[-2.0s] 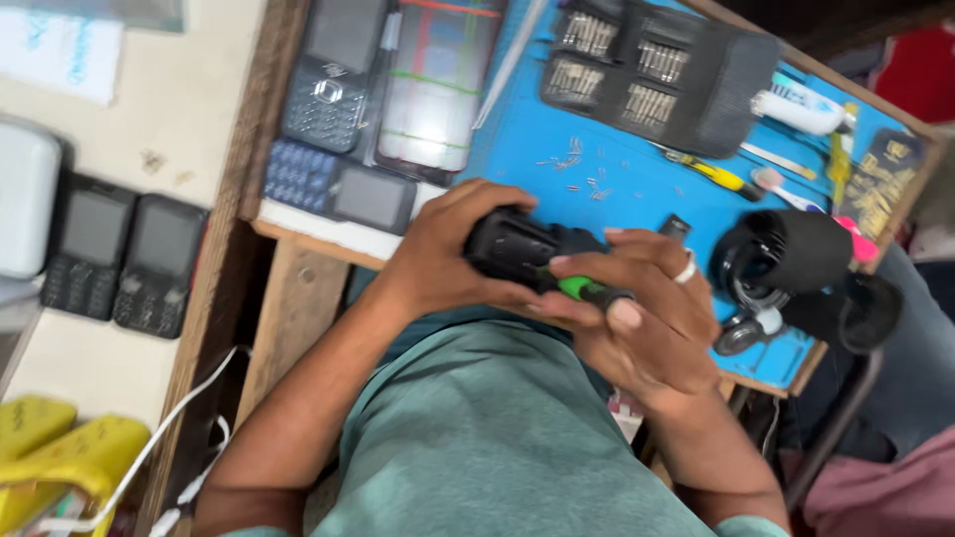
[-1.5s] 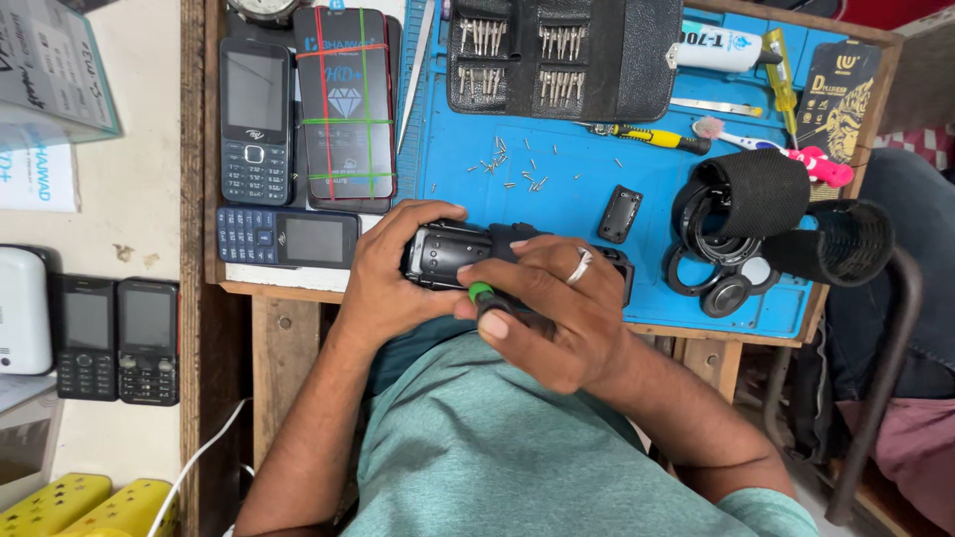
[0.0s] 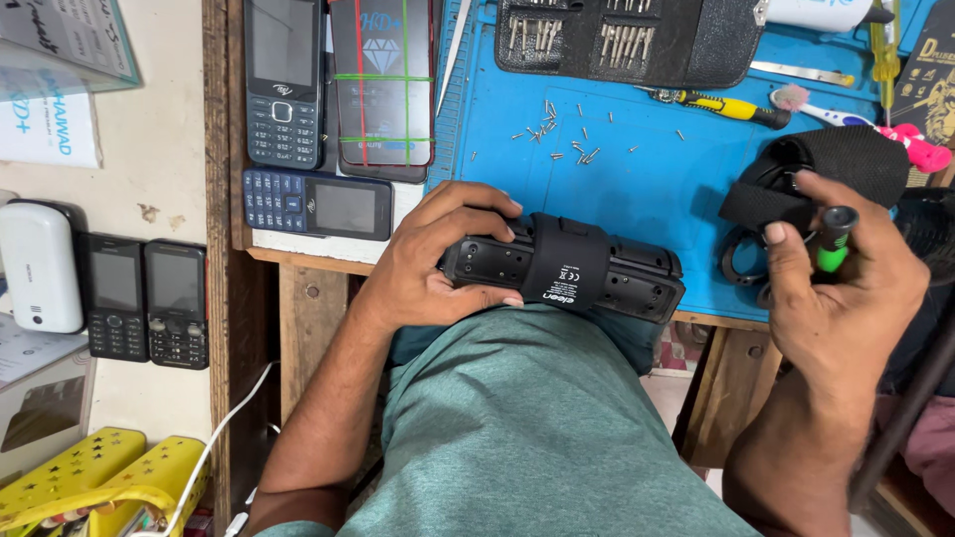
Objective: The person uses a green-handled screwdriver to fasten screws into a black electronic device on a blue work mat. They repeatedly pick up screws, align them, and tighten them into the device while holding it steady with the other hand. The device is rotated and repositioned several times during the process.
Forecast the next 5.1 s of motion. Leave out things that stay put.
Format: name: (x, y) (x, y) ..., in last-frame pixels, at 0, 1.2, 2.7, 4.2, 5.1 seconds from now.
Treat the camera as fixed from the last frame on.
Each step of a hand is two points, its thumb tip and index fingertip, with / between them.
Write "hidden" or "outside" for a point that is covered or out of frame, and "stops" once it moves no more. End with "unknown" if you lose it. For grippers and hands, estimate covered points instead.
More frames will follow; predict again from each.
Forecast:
green-handled screwdriver: (831, 251) (709, 342) (614, 158) (626, 165) (644, 140)
small black cover plate: (764, 207) (692, 218) stops
right hand: (778, 230)/(804, 198) (648, 311)/(688, 267) (591, 174)/(600, 145) (620, 172)/(602, 148) (612, 152)/(626, 132)

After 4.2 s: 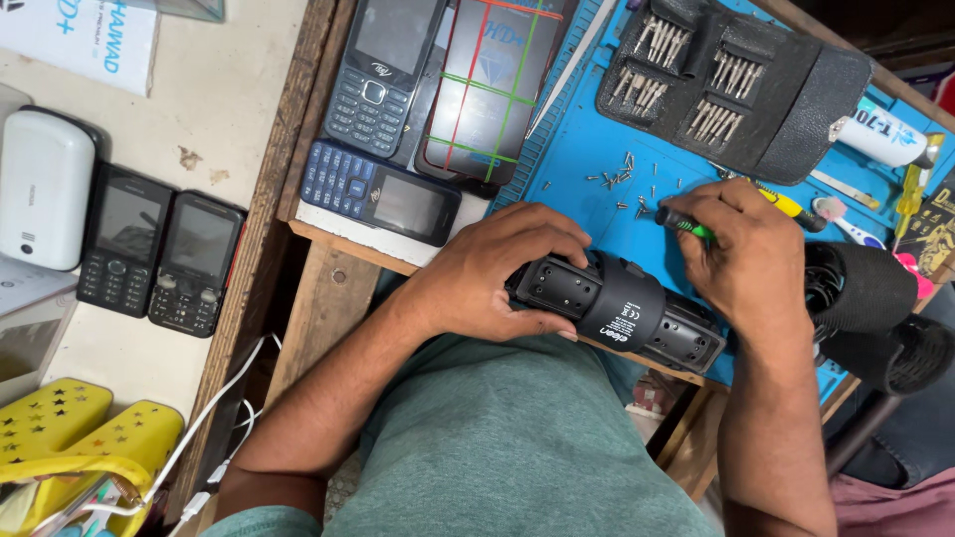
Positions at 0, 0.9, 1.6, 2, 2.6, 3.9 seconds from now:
green-handled screwdriver: (689, 225) (713, 208) (719, 189) (693, 184) (658, 190) (778, 381)
right hand: (680, 230)/(672, 205) (679, 210)/(697, 196) (697, 186)/(703, 172) (675, 183)/(670, 162) (651, 194)/(629, 165) (735, 348)/(740, 334)

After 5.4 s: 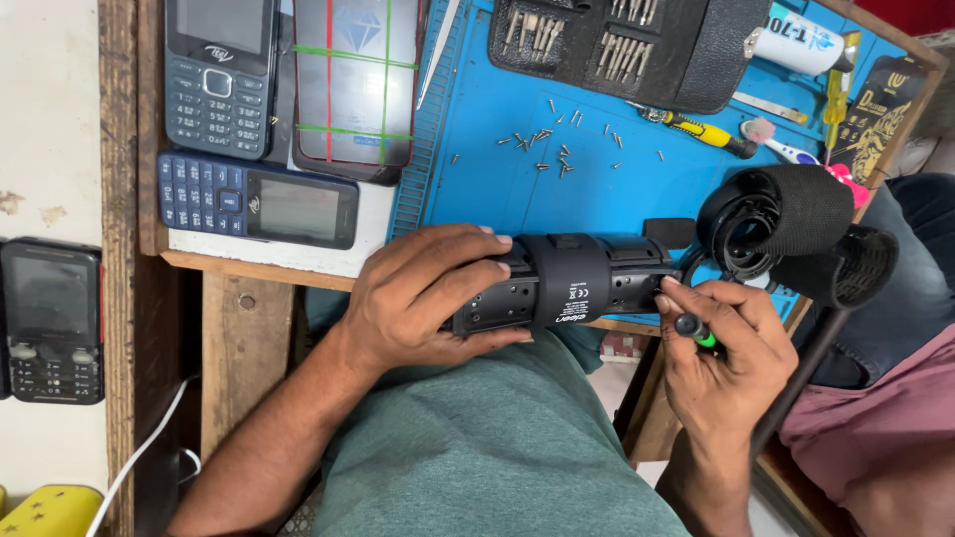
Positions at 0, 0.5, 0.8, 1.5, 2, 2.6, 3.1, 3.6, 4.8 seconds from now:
green-handled screwdriver: (700, 334) (758, 320) (898, 356) (790, 319) (783, 319) (778, 323) (776, 325) (765, 334) (779, 325)
right hand: (665, 298)/(676, 281) (725, 321)/(747, 298) (832, 334)/(945, 341) (748, 302)/(918, 344) (740, 302)/(900, 341) (724, 313)/(882, 353) (720, 314)/(884, 356) (716, 328)/(863, 378) (724, 336)/(878, 362)

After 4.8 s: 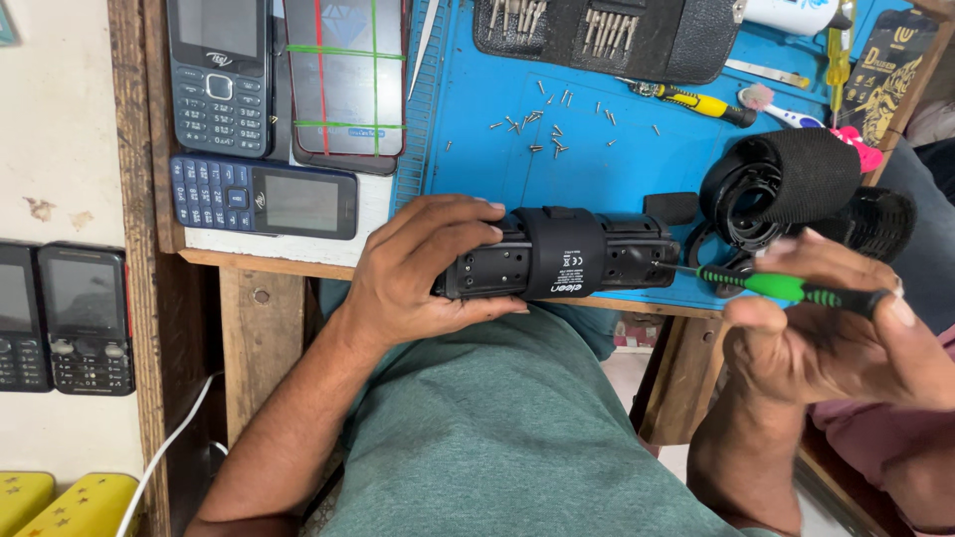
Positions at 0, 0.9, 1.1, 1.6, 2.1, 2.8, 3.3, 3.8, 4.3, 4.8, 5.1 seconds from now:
green-handled screwdriver: (776, 286) (777, 282) (766, 288) (759, 294) (756, 290) (752, 284) (756, 280) (762, 278) (774, 273) (747, 255) (737, 248)
right hand: (723, 303)/(879, 315) (746, 276)/(916, 295) (755, 290)/(901, 292) (725, 293)/(900, 290) (747, 282)/(873, 294) (731, 282)/(876, 284) (741, 270)/(874, 276) (766, 266)/(875, 282) (749, 263)/(832, 272) (693, 246)/(679, 191) (709, 239)/(706, 221)

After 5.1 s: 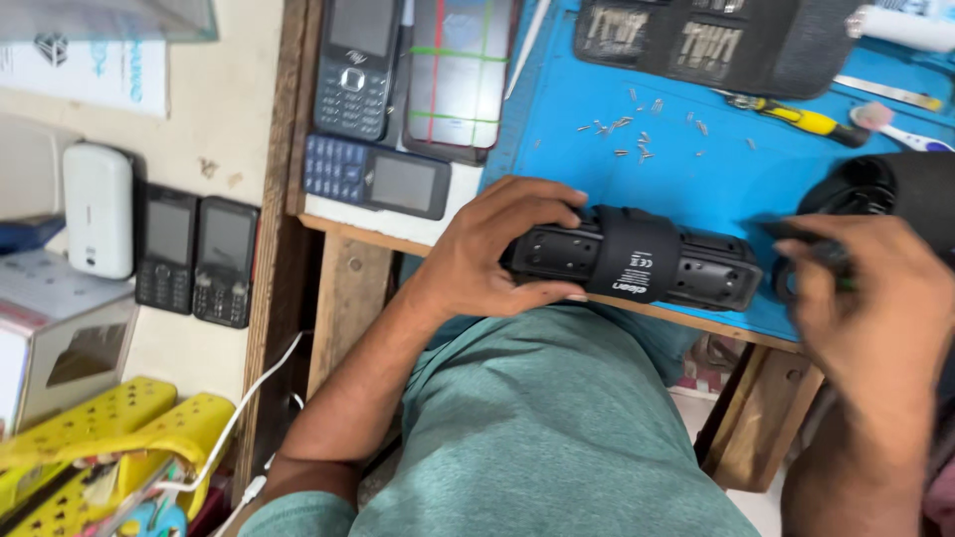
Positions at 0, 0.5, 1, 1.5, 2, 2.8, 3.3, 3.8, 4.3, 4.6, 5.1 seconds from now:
black cylindrical speaker body: (633, 257) (633, 254) (633, 254) (631, 254) (643, 254) (651, 256) (656, 257) (658, 255) (639, 252) (638, 249) (631, 257)
green-handled screwdriver: (839, 268) (782, 291) (777, 329) (786, 317) (822, 309) (803, 311) (809, 315) (809, 303) outside outside (953, 254)
small black cover plate: (782, 230) (707, 275) (711, 273) (706, 276) (725, 279) (729, 281) (731, 283) (731, 284) (719, 278) (719, 277) (710, 290)
left hand: (582, 301)/(572, 222) (582, 301)/(571, 218) (581, 301)/(570, 220) (581, 302)/(569, 220) (604, 316)/(622, 242) (651, 301)/(715, 277) (659, 312)/(697, 279) (661, 303)/(705, 275) (583, 301)/(620, 214) (565, 286)/(582, 208) (544, 288)/(565, 226)
right hand: (806, 258)/(803, 237) (724, 263)/(729, 233) (711, 297)/(735, 263) (705, 316)/(721, 272) (723, 327)/(775, 243) (717, 313)/(768, 250) (727, 301)/(765, 258) (730, 286)/(762, 261) (940, 300)/outside outside (853, 227)/outside

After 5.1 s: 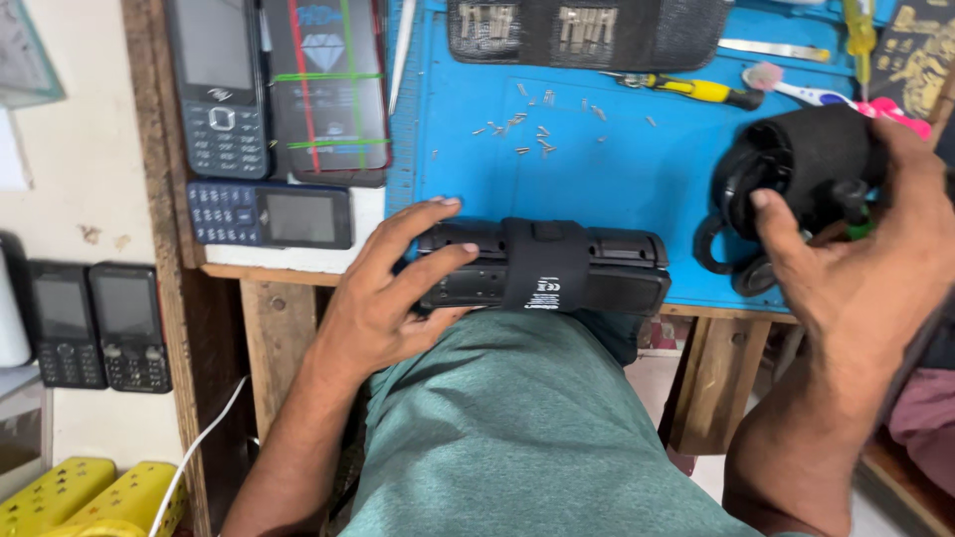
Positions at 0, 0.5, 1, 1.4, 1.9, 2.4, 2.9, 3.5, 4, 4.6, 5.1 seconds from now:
black cylindrical speaker body: (543, 267) (543, 270) (548, 264) (542, 261) (546, 267) (533, 276) (530, 286) (538, 289) (532, 279) (550, 265) (541, 266)
green-handled screwdriver: (855, 218) (857, 201) (859, 183) outside (835, 331) (845, 306) (805, 312) (692, 346) (677, 345) outside (947, 345)
small black cover plate: (624, 291) (621, 293) (631, 290) (628, 278) (629, 292) (615, 311) (603, 319) (610, 329) (613, 308) (625, 292) (618, 288)
curved black speaker grille: (824, 152) (908, 122) (773, 149) (642, 175) stops
wide black plastic ring: (751, 185) (751, 185) (771, 147) (761, 157) stops
thin black plastic ring: hidden (747, 225) (747, 225) (747, 225) (747, 225) (778, 234) (771, 235) (771, 220) stops
left hand: (467, 310)/(466, 250) (476, 308)/(463, 241) (475, 297)/(465, 234) (487, 305)/(466, 225) (487, 307)/(475, 235) (469, 319)/(465, 253) (467, 331)/(460, 254) (470, 322)/(467, 269) (477, 325)/(466, 258) (530, 332)/(566, 247) (522, 310)/(588, 222)
right hand: (762, 199)/(878, 142) (910, 227)/(895, 240) (806, 161)/(853, 96) outside (777, 289)/(822, 280) (797, 263)/(813, 266) (759, 281)/(788, 272) (605, 352)/(672, 288) (610, 324)/(659, 274) (827, 268)/outside (837, 287)/(954, 263)

